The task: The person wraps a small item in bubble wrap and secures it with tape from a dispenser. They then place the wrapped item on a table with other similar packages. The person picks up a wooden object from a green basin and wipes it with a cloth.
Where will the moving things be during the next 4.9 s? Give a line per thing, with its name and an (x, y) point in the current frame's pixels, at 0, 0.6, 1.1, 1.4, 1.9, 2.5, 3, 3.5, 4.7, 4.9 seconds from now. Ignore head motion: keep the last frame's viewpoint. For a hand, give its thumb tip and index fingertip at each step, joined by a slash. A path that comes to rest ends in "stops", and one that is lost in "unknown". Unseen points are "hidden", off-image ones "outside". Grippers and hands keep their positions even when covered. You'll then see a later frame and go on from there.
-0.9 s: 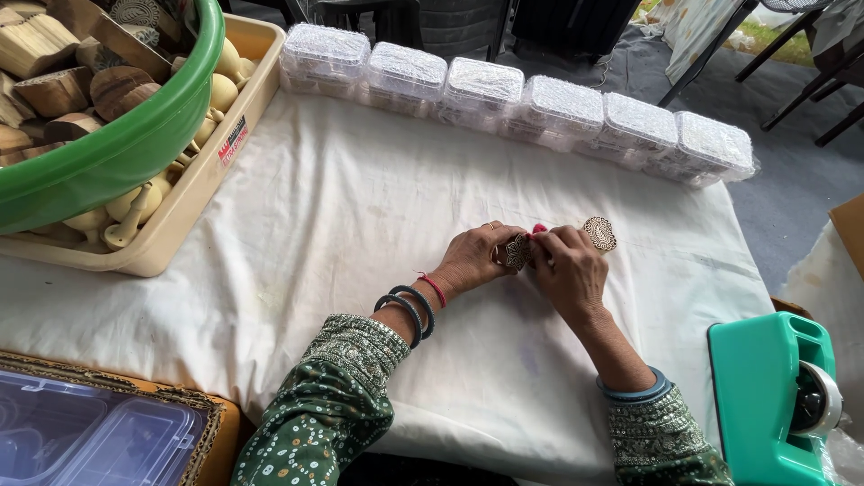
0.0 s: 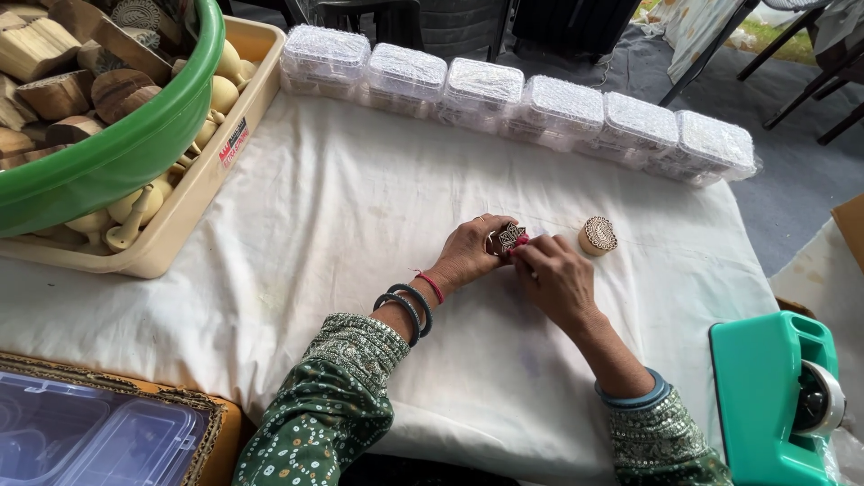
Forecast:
star-shaped carved wooden stamp: (508, 242) (515, 233) (513, 222) (512, 221) (507, 219) (511, 225) (514, 231) (521, 244) (521, 229) (521, 223)
red wiping cloth: (522, 246) (542, 243) (529, 247) (538, 239) (531, 242) (518, 249) (520, 247) (537, 243) (543, 242) (530, 257)
left hand: (517, 263)/(517, 224) (524, 258)/(522, 219) (522, 232)/(520, 220) (524, 237)/(513, 213) (516, 237)/(502, 203) (512, 244)/(506, 207) (515, 250)/(515, 217) (518, 259)/(524, 226) (524, 254)/(526, 214) (525, 248)/(526, 211)
right hand: (519, 256)/(524, 249) (547, 236)/(550, 230) (534, 245)/(537, 235) (541, 238)/(545, 230) (538, 240)/(541, 229) (521, 254)/(517, 241) (522, 252)/(520, 237) (538, 238)/(539, 228) (549, 233)/(548, 222) (542, 240)/(540, 227)

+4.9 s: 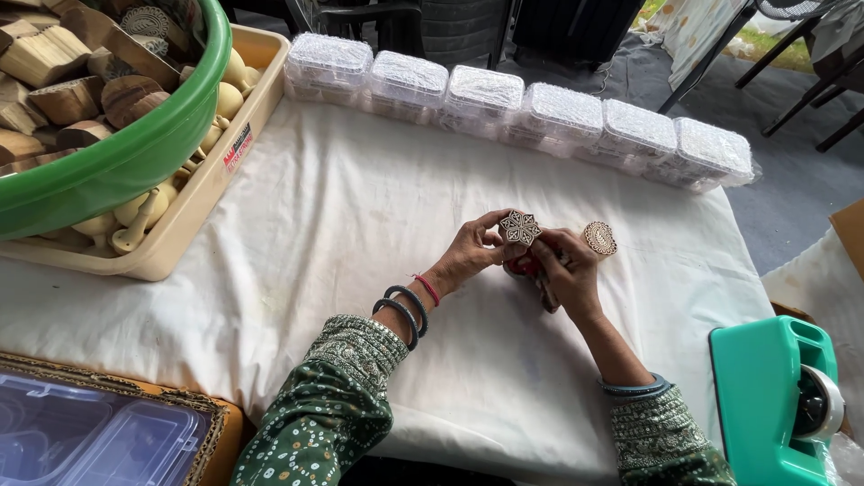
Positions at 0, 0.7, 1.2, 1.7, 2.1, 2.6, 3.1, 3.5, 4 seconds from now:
star-shaped carved wooden stamp: (518, 228) (514, 224) (523, 246) (509, 236) (507, 236) (501, 232) (504, 240) (499, 225) (500, 223)
red wiping cloth: (528, 262) (530, 246) (542, 238) (525, 240) (525, 245) (521, 242) (520, 243) (526, 240) (512, 248)
left hand: (522, 253)/(523, 216) (520, 241)/(516, 211) (528, 253)/(526, 224) (510, 229)/(520, 232) (495, 217)/(511, 239) (494, 215)/(505, 214) (509, 225)/(510, 224) (497, 220)/(502, 208) (494, 218)/(499, 211)
right hand: (539, 245)/(537, 232) (539, 246)/(540, 233) (547, 238)/(550, 229) (529, 252)/(529, 238) (529, 256)/(528, 240) (527, 257)/(524, 241) (522, 256)/(519, 231) (530, 254)/(531, 228) (519, 262)/(518, 231)

